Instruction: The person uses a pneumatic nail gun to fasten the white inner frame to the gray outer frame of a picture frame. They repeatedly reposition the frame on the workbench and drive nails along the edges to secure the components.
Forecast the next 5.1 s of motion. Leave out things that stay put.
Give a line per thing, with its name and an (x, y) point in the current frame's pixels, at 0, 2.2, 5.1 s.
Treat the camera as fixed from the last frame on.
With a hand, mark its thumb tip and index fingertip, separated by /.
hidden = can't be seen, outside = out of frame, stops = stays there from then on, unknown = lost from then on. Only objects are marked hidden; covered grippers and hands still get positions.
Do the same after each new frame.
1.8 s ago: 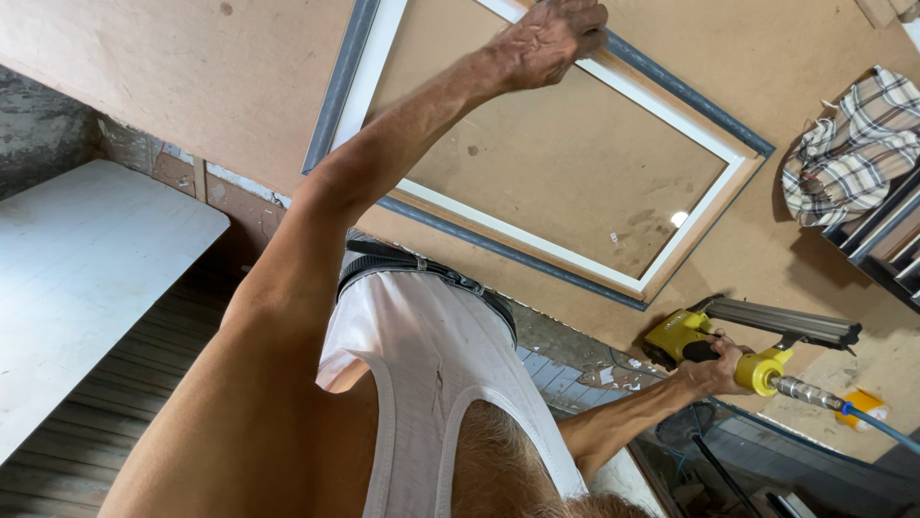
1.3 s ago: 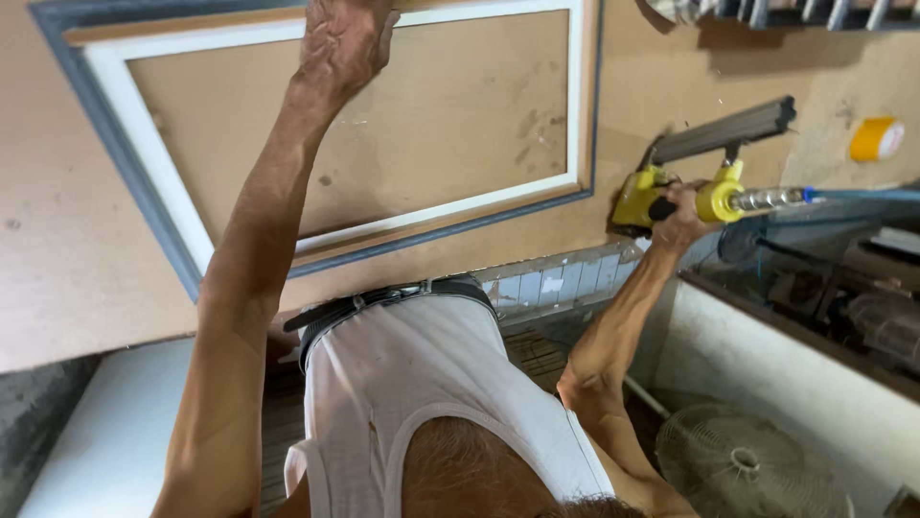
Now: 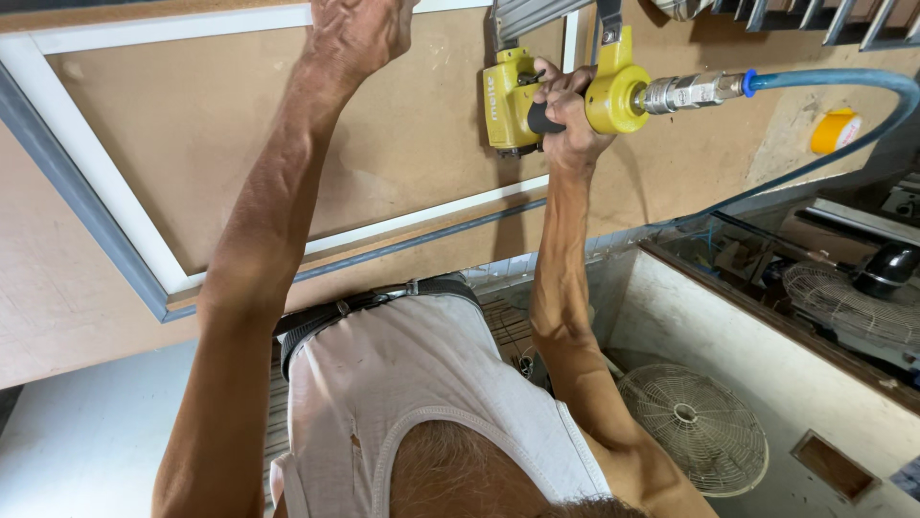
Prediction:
yellow pneumatic nail gun: (553, 94) (316, 121) (393, 114)
long wooden strip: (273, 4) outside outside
left hand: outside (245, 14)/(249, 1) unknown
right hand: (560, 96)/(572, 94) (361, 125)/(370, 106) (404, 116)/(406, 108)

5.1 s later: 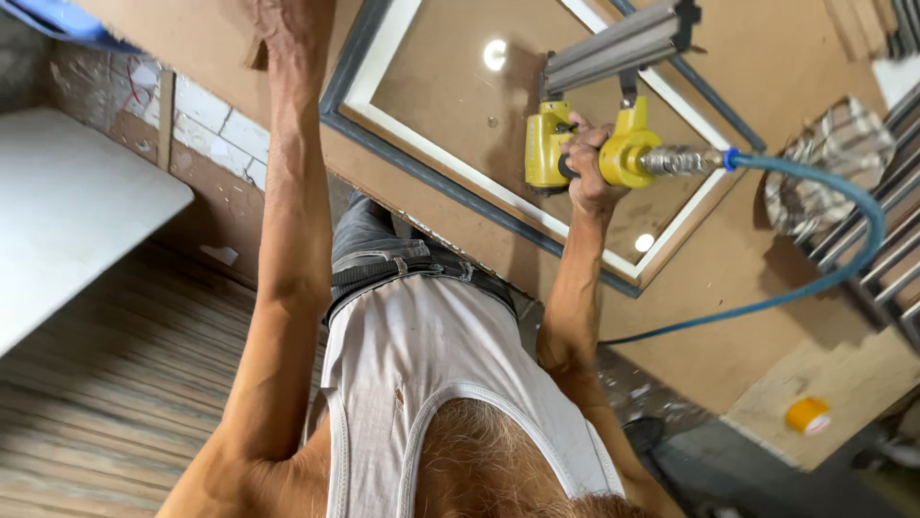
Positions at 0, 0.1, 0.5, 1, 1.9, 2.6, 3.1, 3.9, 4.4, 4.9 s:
yellow pneumatic nail gun: (586, 137) (578, 139) (669, 315) (685, 328) stops
gray and white picture frame: (535, 115) (535, 115) (542, 119) (554, 108) outside hidden hidden outside hidden hidden
long wooden strip: (654, 65) (650, 57) (640, 37) (626, 7) outside hidden hidden hidden hidden hidden
right hand: (579, 149)/(589, 144) (569, 152)/(573, 156) (686, 336)/(683, 339) (613, 307)/(601, 298) (515, 169)/(515, 152) outside outside outside unknown

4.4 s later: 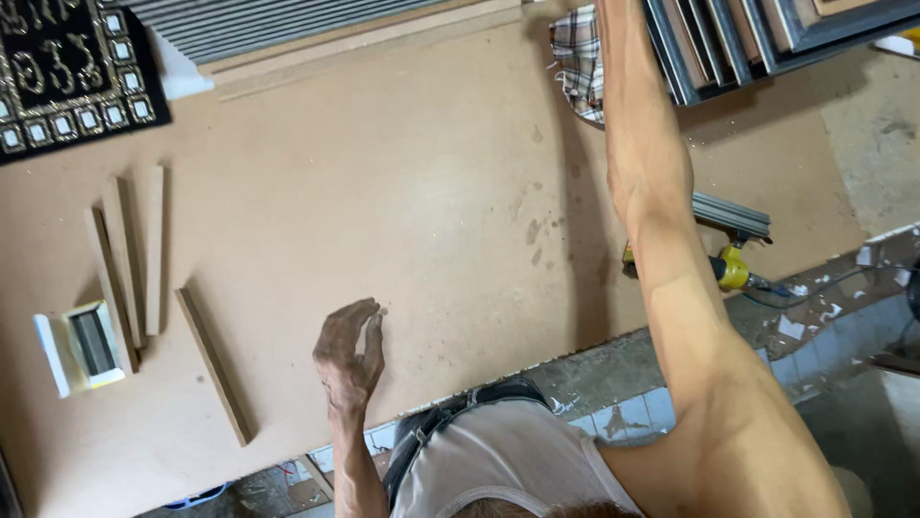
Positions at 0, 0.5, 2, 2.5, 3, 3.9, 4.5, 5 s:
yellow pneumatic nail gun: (714, 248) (714, 248) (714, 248) (702, 238) (687, 231) (653, 225) stops
gray and white picture frame: (359, 3) hidden (399, 273) stops
long wooden strip: (371, 55) (371, 55) hidden hidden (337, 112) (378, 213) (369, 223) (365, 224)
left hand: (373, 317)/(371, 308) (363, 231)/(362, 217) (278, 322)/(261, 319) unknown

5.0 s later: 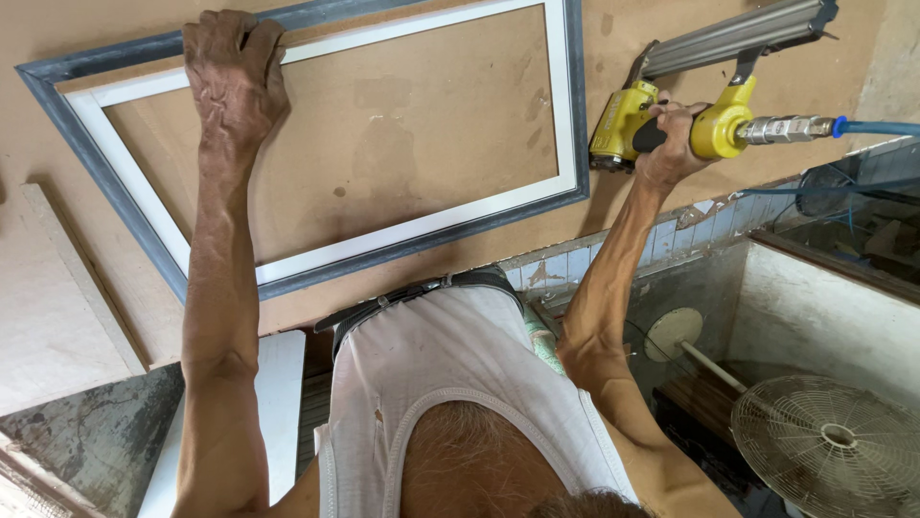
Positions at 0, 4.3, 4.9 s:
yellow pneumatic nail gun: (670, 109) (326, 151) (353, 162)
long wooden strip: (295, 40) hidden (326, 29)
right hand: (681, 105)/(687, 107) (331, 158)/(335, 137) (368, 178)/(372, 161)

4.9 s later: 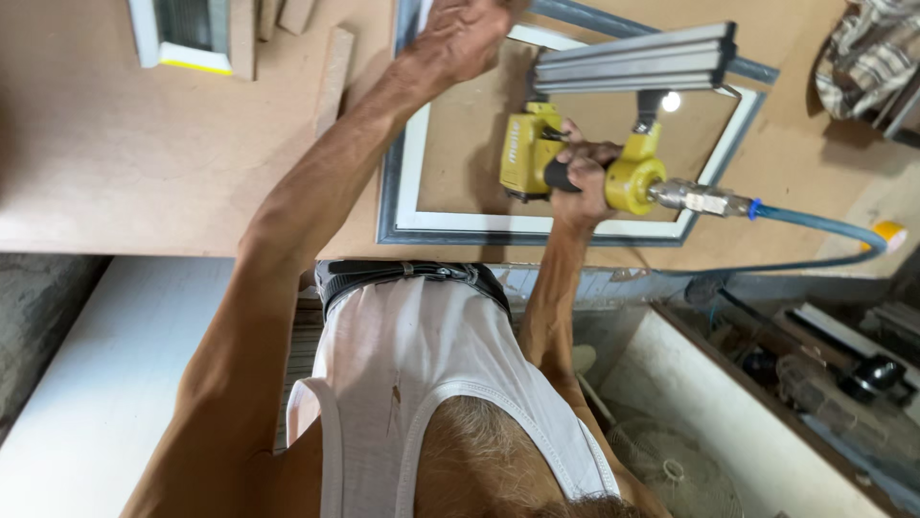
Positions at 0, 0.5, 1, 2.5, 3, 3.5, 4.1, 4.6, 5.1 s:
yellow pneumatic nail gun: (578, 147) (645, 143) (621, 118) (583, 16) (589, 10) (558, 84) (535, 119) (588, 134) (696, 151)
short wooden strip: (332, 89) (301, 134) (266, 144) hidden (415, 120) (417, 124) (419, 129) (404, 136) hidden
left hand: (487, 32)/(499, 24) (351, 65)/(328, 42) (286, 128)/(279, 101) unknown
right hand: (582, 165)/(602, 154) (651, 160)/(666, 147) (615, 138)/(624, 130) (595, 41)/(605, 29) (602, 31)/(606, 20) (578, 116)/(581, 107) (558, 145)/(557, 138) (608, 160)/(613, 151) (707, 170)/(714, 165)

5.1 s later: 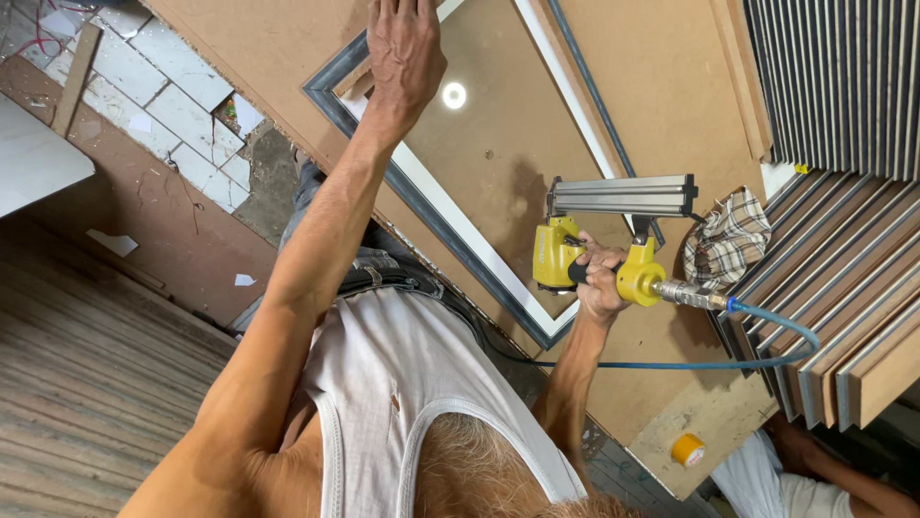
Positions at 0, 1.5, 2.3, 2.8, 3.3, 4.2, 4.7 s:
yellow pneumatic nail gun: (597, 248) (540, 80) (573, 141) (617, 281) (619, 284) (592, 384) (589, 372)
gray and white picture frame: (489, 144) (489, 144) (489, 144) (489, 144) (489, 144) (507, 135) hidden
short wooden strip: hidden (396, 68) (394, 69) (384, 58) (374, 47) hidden hidden
right hand: (598, 269)/(606, 265) (542, 119)/(550, 114) (574, 176)/(584, 168) (616, 306)/(631, 296) (619, 306)/(636, 299) (595, 390)/(602, 393) (588, 377)/(605, 378)

